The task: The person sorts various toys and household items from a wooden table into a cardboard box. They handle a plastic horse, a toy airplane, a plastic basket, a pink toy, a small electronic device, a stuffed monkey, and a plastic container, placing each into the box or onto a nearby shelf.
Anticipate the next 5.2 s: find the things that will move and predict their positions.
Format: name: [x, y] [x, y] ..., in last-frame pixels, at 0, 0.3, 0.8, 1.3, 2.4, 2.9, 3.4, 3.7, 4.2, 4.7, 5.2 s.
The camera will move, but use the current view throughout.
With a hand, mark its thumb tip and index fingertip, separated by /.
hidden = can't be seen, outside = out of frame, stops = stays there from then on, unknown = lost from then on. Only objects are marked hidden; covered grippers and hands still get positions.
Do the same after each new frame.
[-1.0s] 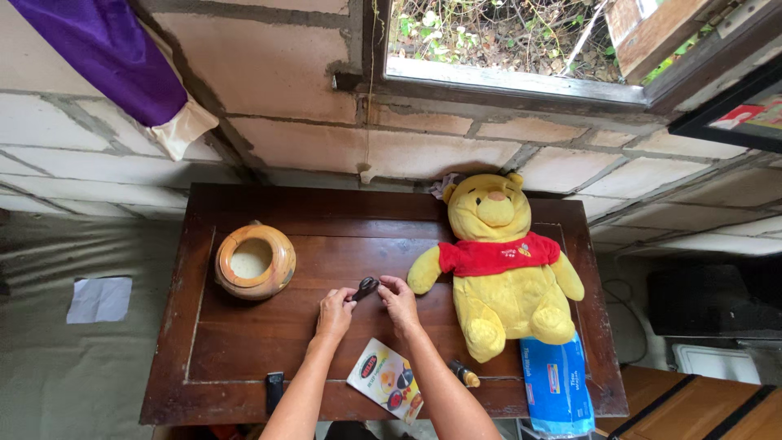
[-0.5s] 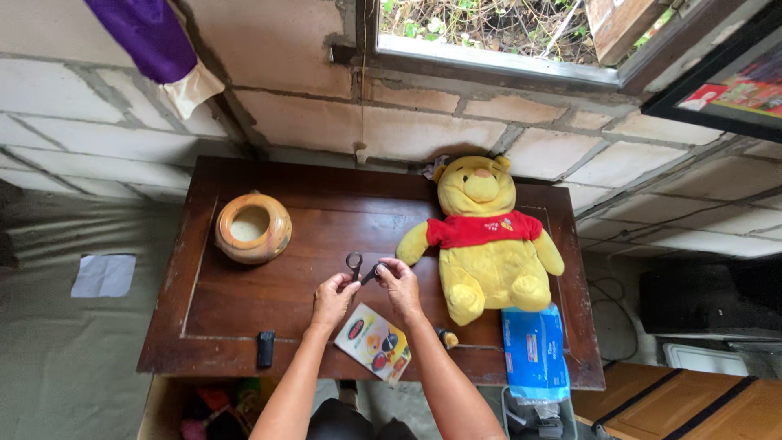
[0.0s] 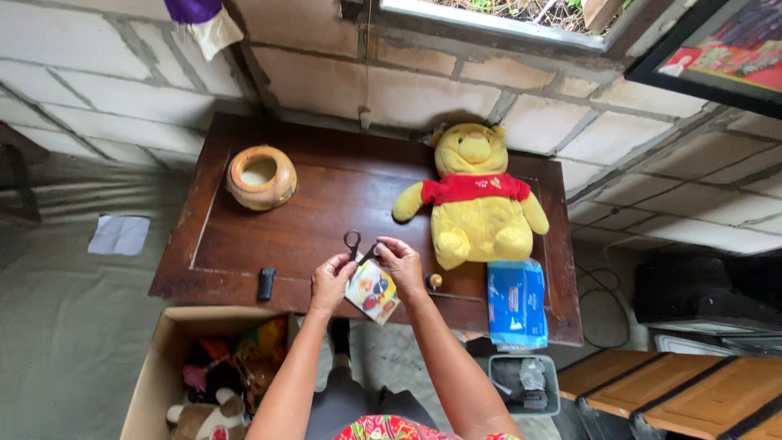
black-handled scissors: [358, 255] [370, 277] [371, 293] [357, 317] [403, 393] outside outside outside outside outside outside
left hand: [354, 264]/[352, 257] [363, 292]/[361, 281] [364, 308]/[363, 296] [347, 335]/[346, 320] [378, 383]/[377, 368] [471, 435]/[462, 402] outside outside outside outside outside
right hand: [379, 247]/[378, 239] [384, 272]/[381, 263] [388, 291]/[384, 285] [370, 311]/[366, 305] [425, 395]/[426, 384] outside outside outside outside outside outside

